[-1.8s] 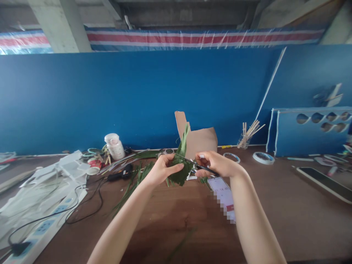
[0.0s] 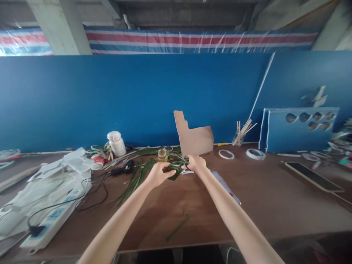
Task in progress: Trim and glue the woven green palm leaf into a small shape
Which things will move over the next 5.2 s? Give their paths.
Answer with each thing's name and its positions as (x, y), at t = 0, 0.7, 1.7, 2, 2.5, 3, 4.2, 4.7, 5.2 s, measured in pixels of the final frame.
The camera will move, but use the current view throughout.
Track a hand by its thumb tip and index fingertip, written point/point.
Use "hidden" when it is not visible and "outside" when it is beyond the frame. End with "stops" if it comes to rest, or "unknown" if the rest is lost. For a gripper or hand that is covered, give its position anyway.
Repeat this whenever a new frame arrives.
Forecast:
woven green palm leaf: (174, 171) (171, 194) (176, 187) stops
black scissors: (185, 163) hidden (184, 171) stops
left hand: (176, 171)/(175, 171) (168, 204)/(173, 188) (172, 190)/(176, 183) (171, 192)/(175, 183) (172, 192)/(175, 184) (173, 191)/(175, 184) (174, 189)/(176, 185) (170, 187)/(176, 184) (177, 194)/(177, 184)

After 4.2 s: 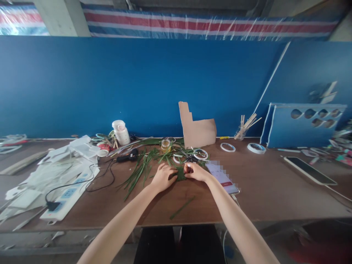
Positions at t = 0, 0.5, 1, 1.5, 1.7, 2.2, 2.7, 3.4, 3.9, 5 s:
right hand: (186, 176)/(186, 173) (186, 170)/(188, 169) (185, 171)/(186, 170) (185, 170)/(186, 170) (184, 169)/(185, 169) (177, 178)/(180, 173) (176, 179)/(180, 175) (181, 175)/(182, 174) (179, 178)/(181, 176) (179, 177)/(180, 175)

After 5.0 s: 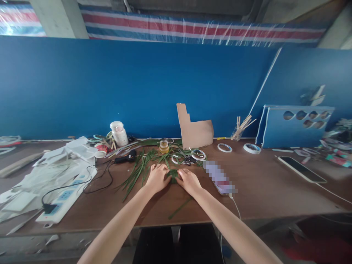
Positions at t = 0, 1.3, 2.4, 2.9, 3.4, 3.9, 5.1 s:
right hand: (177, 178)/(178, 176) (176, 177)/(176, 178) (179, 176)/(179, 175) (184, 175)/(182, 174) (179, 177)/(181, 176) (177, 178)/(177, 176) (181, 175)/(181, 175)

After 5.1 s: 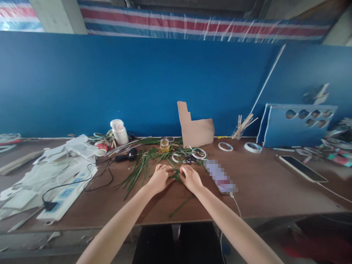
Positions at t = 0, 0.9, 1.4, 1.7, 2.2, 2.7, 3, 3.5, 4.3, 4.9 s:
left hand: (175, 178)/(176, 174) (174, 176)/(173, 173) (173, 176)/(173, 175) (169, 173)/(172, 174) (173, 179)/(176, 171) (174, 180)/(176, 174) (174, 180)/(177, 174) (177, 182)/(176, 174) (176, 180)/(174, 178) (172, 173)/(173, 171)

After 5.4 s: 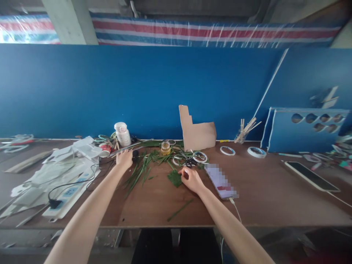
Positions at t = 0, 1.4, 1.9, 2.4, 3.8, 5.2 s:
black hot glue gun: (133, 156) (150, 162) (157, 160) (162, 162) (158, 167) (162, 174)
left hand: (129, 159)/(133, 153) (155, 167)/(151, 169) (162, 166)/(159, 166) (167, 165)/(166, 165) (163, 170)/(162, 169) (162, 181)/(160, 181)
right hand: (184, 177)/(182, 176) (183, 172)/(181, 174) (180, 164)/(179, 166) (193, 163)/(191, 163) (173, 178)/(175, 177) (175, 173)/(175, 173)

